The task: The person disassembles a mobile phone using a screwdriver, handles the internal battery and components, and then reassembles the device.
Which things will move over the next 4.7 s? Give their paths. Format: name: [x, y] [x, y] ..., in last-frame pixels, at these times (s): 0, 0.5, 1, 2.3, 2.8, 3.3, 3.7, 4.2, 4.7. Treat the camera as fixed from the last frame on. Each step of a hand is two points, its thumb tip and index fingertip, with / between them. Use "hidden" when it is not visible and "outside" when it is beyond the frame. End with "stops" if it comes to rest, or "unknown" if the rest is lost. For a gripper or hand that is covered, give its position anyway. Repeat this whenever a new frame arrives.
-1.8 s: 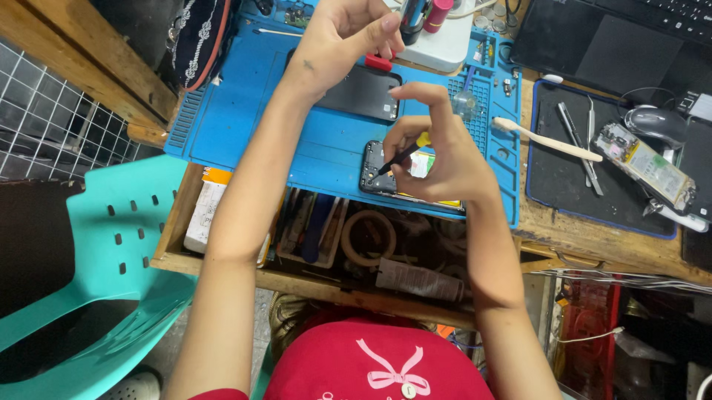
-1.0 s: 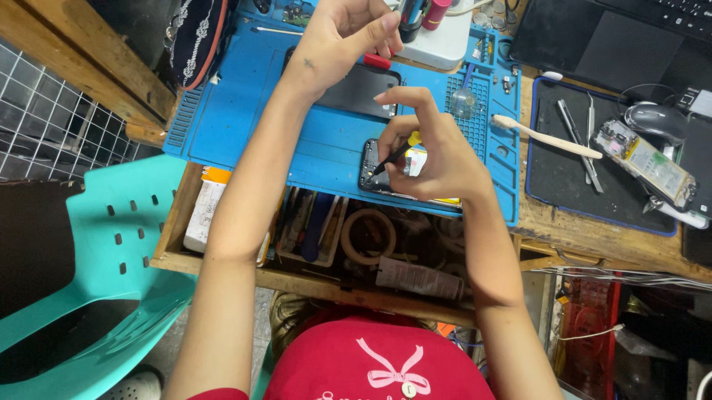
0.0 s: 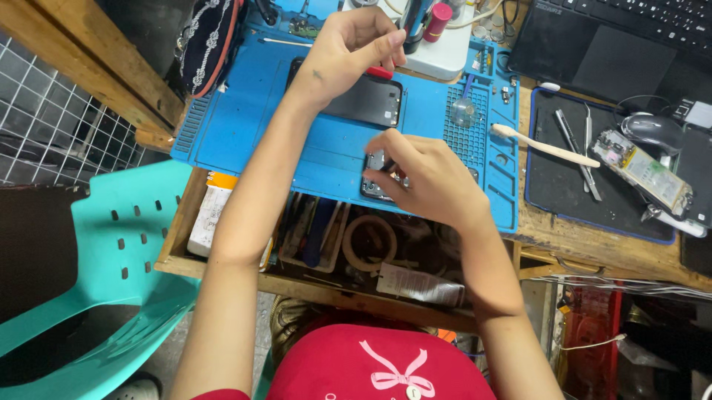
black screwdriver with yellow cap: [388, 166] [384, 162] [384, 164] hidden hidden [381, 165] [416, 152] [526, 106] [551, 115]
left hand: [400, 38]/[394, 48] [408, 45]/[403, 52] [411, 147]/[412, 94] [382, 177]/[413, 102] [376, 165]/[402, 95] [319, 66]/[334, 44] [315, 68]/[321, 38] [371, 80]/[376, 51] [404, 133]/[412, 97]
right hand: [367, 178]/[370, 148] [362, 176]/[369, 149] [364, 167]/[371, 150] [369, 186]/[360, 154] [369, 183]/[365, 149] [364, 180]/[369, 140] [392, 161]/[405, 113] [504, 94]/[561, 49] [519, 88]/[522, 75]

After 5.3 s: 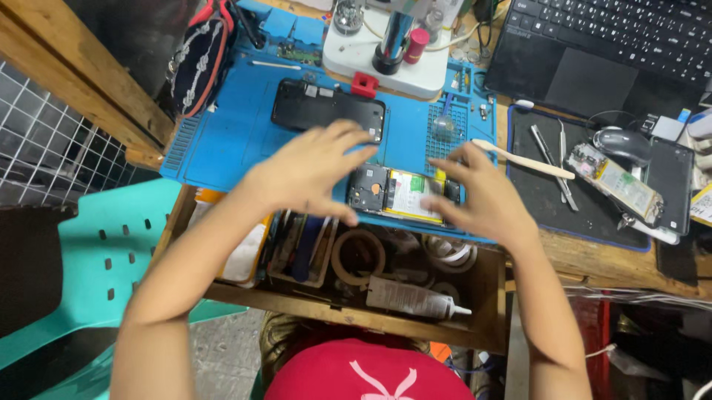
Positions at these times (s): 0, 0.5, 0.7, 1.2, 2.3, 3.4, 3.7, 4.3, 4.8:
black realme smartphone: [405, 194] [406, 196] [409, 195] [410, 196] [412, 195] [410, 194] [406, 188] [404, 187] [377, 151]
black screwdriver with yellow cap: [444, 183] [455, 195] [461, 190] [467, 200] [469, 206] [492, 188] [493, 162] [470, 168] [470, 168]
left hand: [353, 227]/[372, 146] [359, 223]/[361, 164] [360, 226]/[366, 160] [357, 204]/[369, 162] [358, 186]/[371, 161] [357, 184]/[369, 159] [357, 172]/[368, 153] [362, 168]/[368, 150] [376, 178]/[366, 112]
right hand: [427, 203]/[434, 162] [431, 236]/[444, 178] [432, 234]/[448, 177] [433, 229]/[455, 176] [444, 210]/[457, 180] [468, 191]/[476, 170] [485, 168]/[484, 145] [415, 227]/[412, 160] [380, 213]/[383, 159]

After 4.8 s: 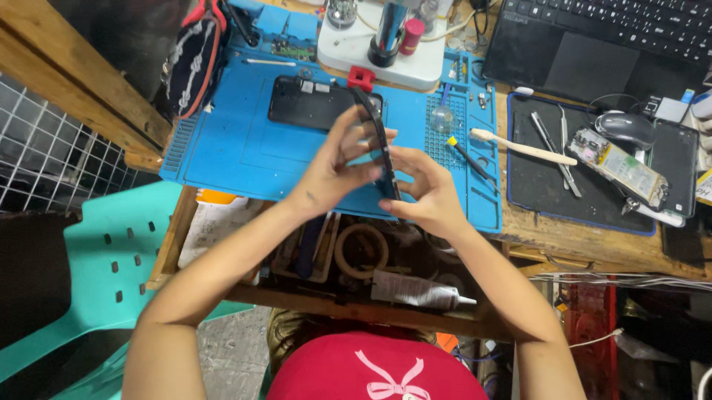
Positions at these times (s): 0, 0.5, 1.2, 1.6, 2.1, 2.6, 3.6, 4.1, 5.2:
black realme smartphone: [378, 147] [377, 151] [379, 154] [382, 153] [386, 148] [406, 149] stops
left hand: [377, 174]/[367, 107] [367, 154]/[361, 113] [370, 158]/[364, 111] [372, 158]/[365, 110] [374, 156]/[364, 106] [391, 154]/[384, 99] [401, 175]/[380, 106] stops
right hand: [382, 209]/[384, 154] [412, 169]/[405, 156] [411, 171]/[409, 157] [416, 170]/[414, 156] [424, 165]/[422, 156] [436, 162]/[435, 157] stops

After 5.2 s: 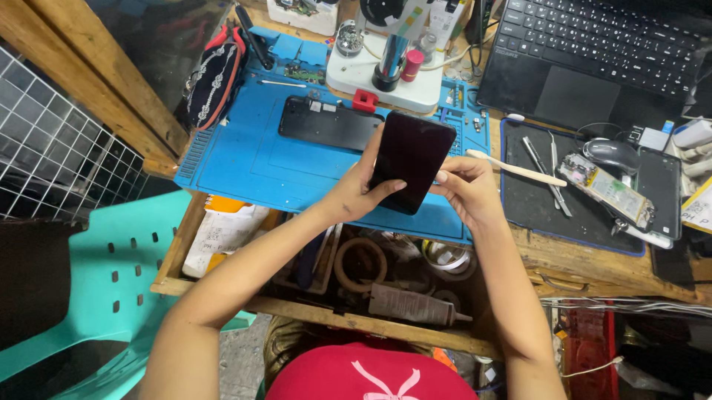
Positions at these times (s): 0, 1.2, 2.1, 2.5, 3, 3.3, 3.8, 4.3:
black realme smartphone: [411, 162] [406, 159] [402, 160] [407, 160] [433, 153] [457, 158] [427, 186] [403, 198]
left hand: [404, 185]/[384, 121] [398, 175]/[385, 119] [386, 169]/[379, 125] [391, 171]/[385, 123] [395, 175]/[399, 126] [324, 102]/[326, 85] [294, 100]/[296, 84] [309, 116]/[305, 92]
right hand: [439, 174]/[436, 170] [425, 179]/[424, 156] [409, 179]/[402, 151] [450, 143]/[467, 102] [449, 154]/[446, 148] [471, 148]/[467, 137] [425, 178]/[428, 152] [388, 202]/[389, 166]

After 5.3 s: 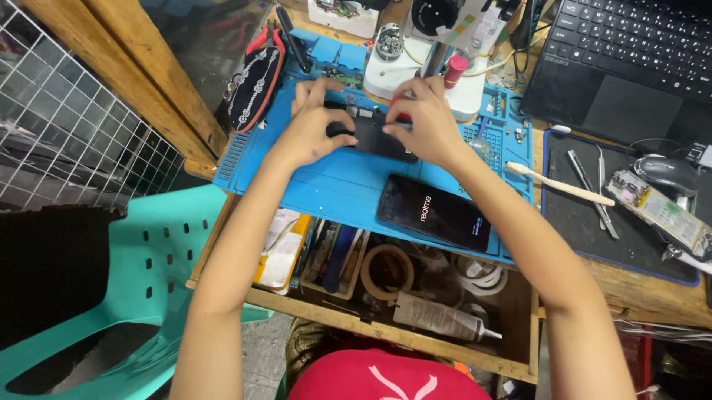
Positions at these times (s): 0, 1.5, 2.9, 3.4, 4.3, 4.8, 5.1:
black phone back cover: [370, 133] [370, 133] [370, 133] [370, 133] [371, 134] [383, 129] [418, 126]
left hand: [352, 144]/[348, 129] [368, 108]/[371, 106] [366, 106]/[366, 105] [351, 112]/[349, 106] [309, 125]/[306, 112] [305, 150]/[306, 129] [325, 143]/[323, 124]
right hand: [387, 134]/[394, 124] [391, 107]/[392, 101] [419, 121]/[420, 109] [432, 122]/[436, 116] [396, 162]/[403, 122] [413, 139]/[419, 111] [449, 137]/[456, 116]

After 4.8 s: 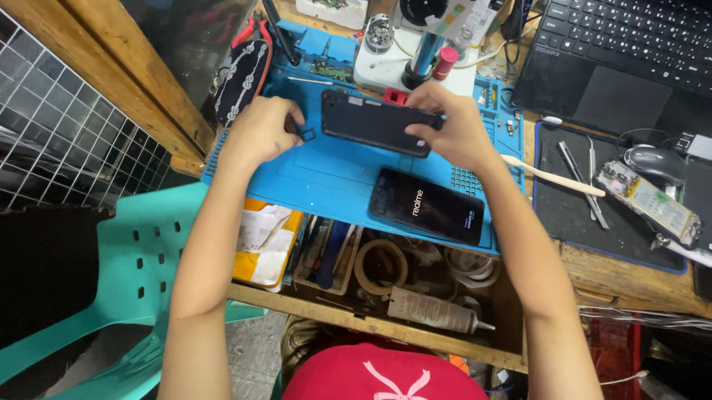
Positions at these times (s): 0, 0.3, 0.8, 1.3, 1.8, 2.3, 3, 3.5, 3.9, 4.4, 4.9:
black realme smartphone: [426, 207] [426, 207] [426, 207] [426, 207] [426, 207] [426, 207] [426, 207] [426, 207] [426, 207] [429, 209] [445, 175]
black phone back cover: [377, 122] [412, 118] [435, 144] [433, 150] [439, 141] [464, 136] [453, 146] [438, 152] [434, 155] [435, 158] [413, 182]
left hand: [298, 145]/[299, 123] [318, 137]/[316, 118] [375, 136]/[378, 110] [375, 134]/[376, 113] [378, 143]/[378, 120] [368, 172]/[363, 166] [334, 104]/[336, 97] [395, 129]/[399, 117] [388, 135]/[390, 125] [391, 144]/[398, 132] [392, 144]/[404, 139]
right hand: [407, 133]/[413, 104] [443, 130]/[450, 108] [465, 155]/[470, 141] [466, 156]/[470, 145] [471, 152]/[480, 140] [496, 152]/[508, 136] [485, 154]/[495, 139] [470, 175]/[489, 150] [448, 230]/[467, 181] [433, 238]/[438, 180] [458, 194]/[459, 152]

